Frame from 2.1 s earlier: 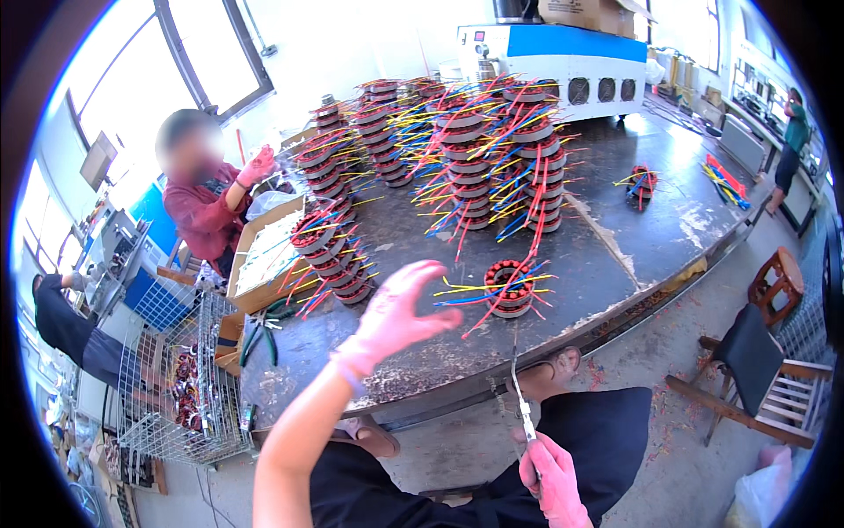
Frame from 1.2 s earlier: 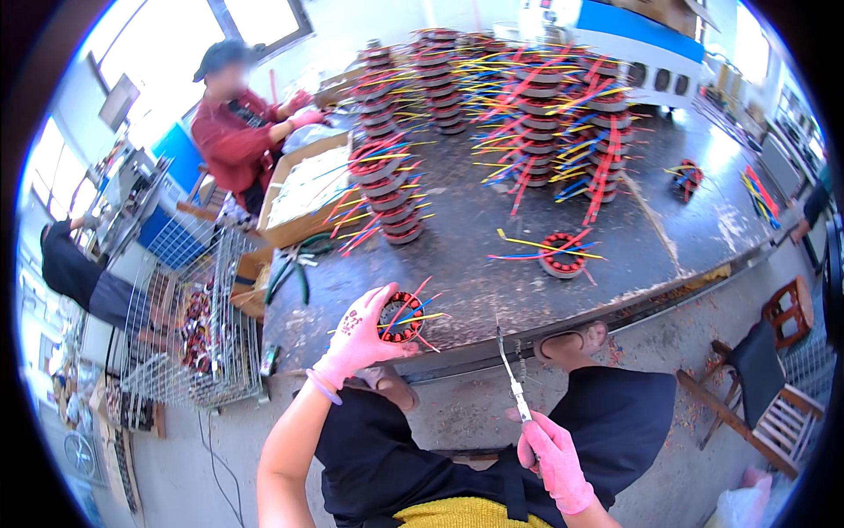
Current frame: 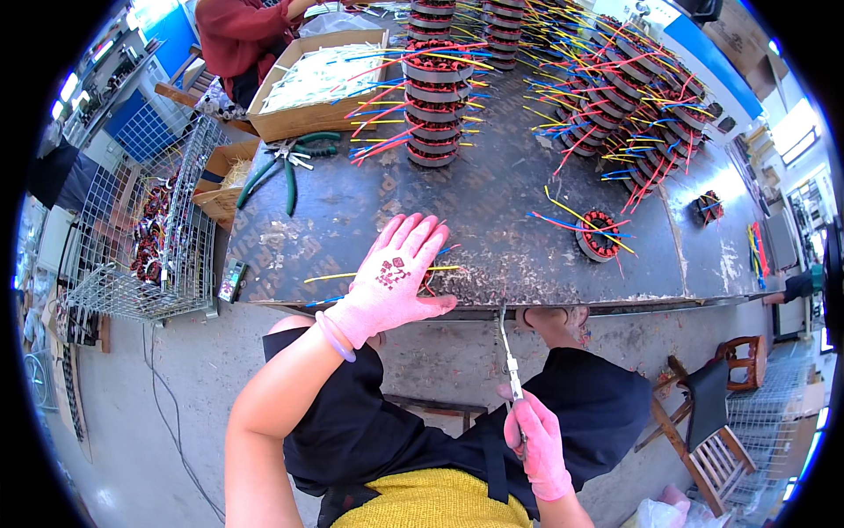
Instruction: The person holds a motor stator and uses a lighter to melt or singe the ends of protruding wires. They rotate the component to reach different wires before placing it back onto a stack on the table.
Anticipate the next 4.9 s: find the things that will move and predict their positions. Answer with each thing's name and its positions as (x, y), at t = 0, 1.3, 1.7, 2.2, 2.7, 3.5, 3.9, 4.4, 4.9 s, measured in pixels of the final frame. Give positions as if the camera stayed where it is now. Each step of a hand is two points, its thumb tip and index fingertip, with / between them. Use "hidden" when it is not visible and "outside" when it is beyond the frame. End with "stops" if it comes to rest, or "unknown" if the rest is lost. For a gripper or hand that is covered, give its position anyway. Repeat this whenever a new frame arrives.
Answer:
slim gas torch lighter: (514, 378) (476, 384) stops
right hand: (518, 401)/(498, 393) (481, 411)/(465, 400) (480, 411)/(464, 399) (479, 411)/(462, 400) (478, 411)/(461, 401) (477, 411)/(459, 402) stops

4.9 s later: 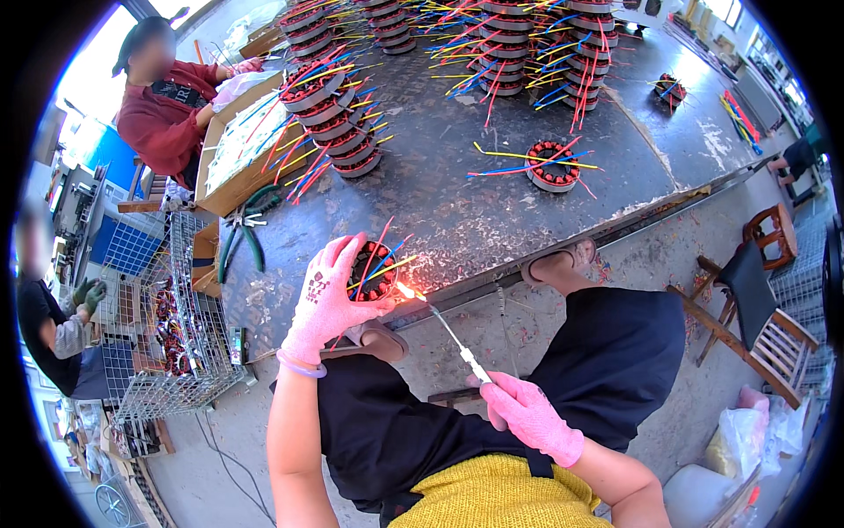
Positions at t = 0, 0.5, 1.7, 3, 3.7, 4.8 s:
motor stator with red coils and colored wires: (369, 272) (369, 272) (370, 271) (371, 271) (360, 274) (382, 287)
slim gas torch lighter: (473, 364) (472, 365) (472, 365) (473, 362) (515, 343) (542, 323)
left hand: (385, 304)/(360, 235) (388, 304)/(362, 234) (386, 305)/(361, 234) (393, 303)/(362, 235) (390, 308)/(356, 237) (382, 307)/(403, 262)
right hand: (485, 388)/(471, 391) (484, 387)/(468, 387) (484, 389)/(469, 388) (485, 385)/(470, 389) (525, 369)/(505, 362) (554, 345)/(532, 345)

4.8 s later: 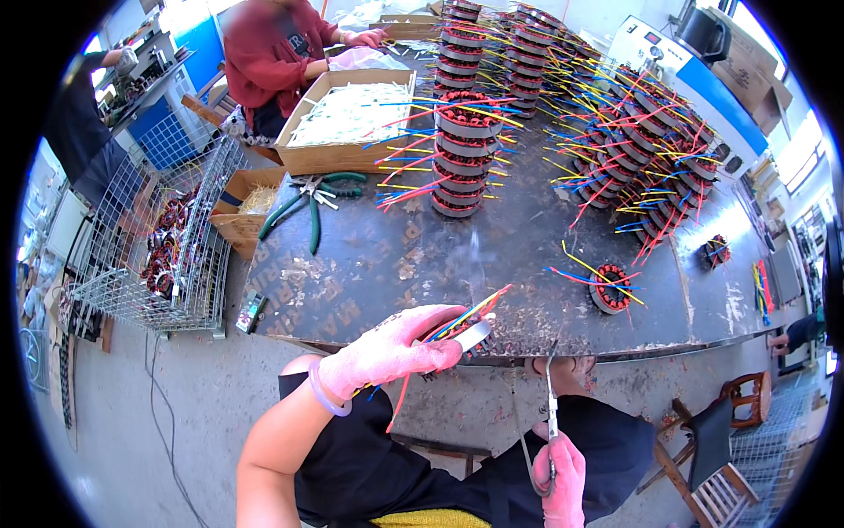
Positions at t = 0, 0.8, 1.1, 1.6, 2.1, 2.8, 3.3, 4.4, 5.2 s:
motor stator with red coils and colored wires: (451, 337) (443, 330) (427, 323) (428, 322) (426, 324) (424, 324) (425, 325) hidden (422, 327)
slim gas torch lighter: (553, 416) (548, 418) (519, 428) (501, 430) (492, 422) stops
left hand: (454, 357)/(471, 320) (458, 373)/(446, 291) (428, 358)/(441, 285) (424, 357)/(446, 287) (422, 359)/(449, 291) (417, 360)/(443, 290) (417, 362)/(442, 290) unknown
right hand: (558, 437)/(534, 431) (551, 440)/(530, 432) (524, 451)/(506, 440) (505, 455)/(487, 443) (497, 449)/(480, 434) stops

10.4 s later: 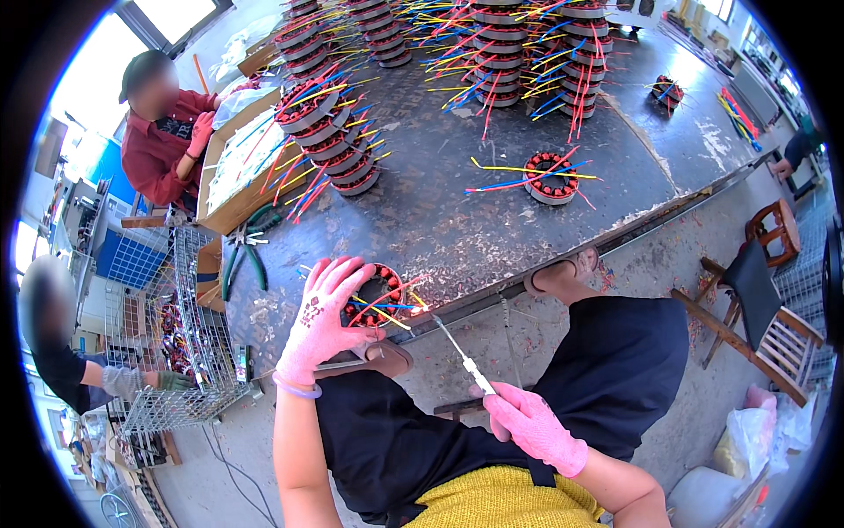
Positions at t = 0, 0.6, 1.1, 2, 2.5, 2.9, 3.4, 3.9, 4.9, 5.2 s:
slim gas torch lighter: (476, 374) (475, 374) (473, 374) (472, 374) (472, 373) (473, 373) (473, 373) (482, 366) (515, 352) (510, 358)
right hand: (487, 398)/(471, 395) (488, 398)/(470, 394) (486, 399)/(470, 394) (486, 399)/(469, 393) (484, 398)/(468, 392) (484, 398)/(468, 392) (486, 398)/(467, 393) (494, 393)/(476, 385) (527, 375)/(506, 372) (525, 380)/(503, 379)

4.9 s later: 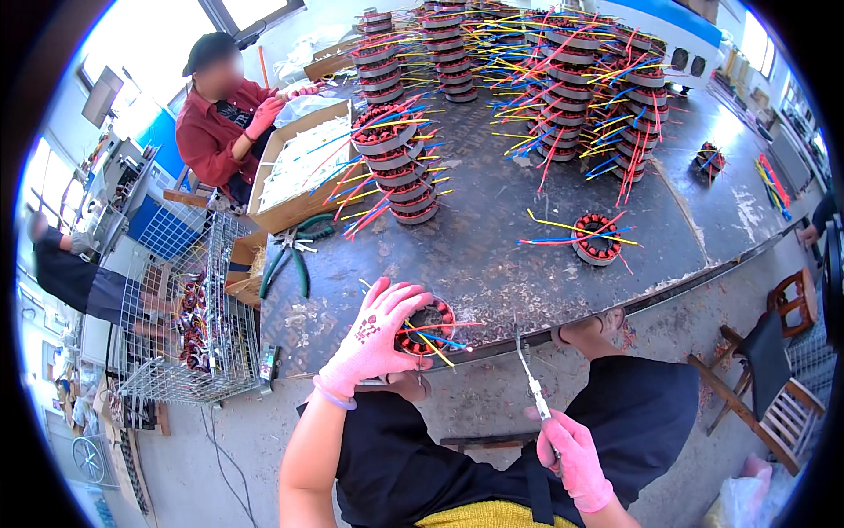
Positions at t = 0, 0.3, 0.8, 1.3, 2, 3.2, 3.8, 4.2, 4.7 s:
slim gas torch lighter: (539, 397) (534, 402) (532, 403) (527, 403) (514, 407) stops
right hand: (548, 420)/(527, 414) (544, 425)/(523, 421) (541, 423)/(521, 420) (537, 425)/(517, 422) (523, 432)/(506, 424) (519, 430)/(501, 422) stops

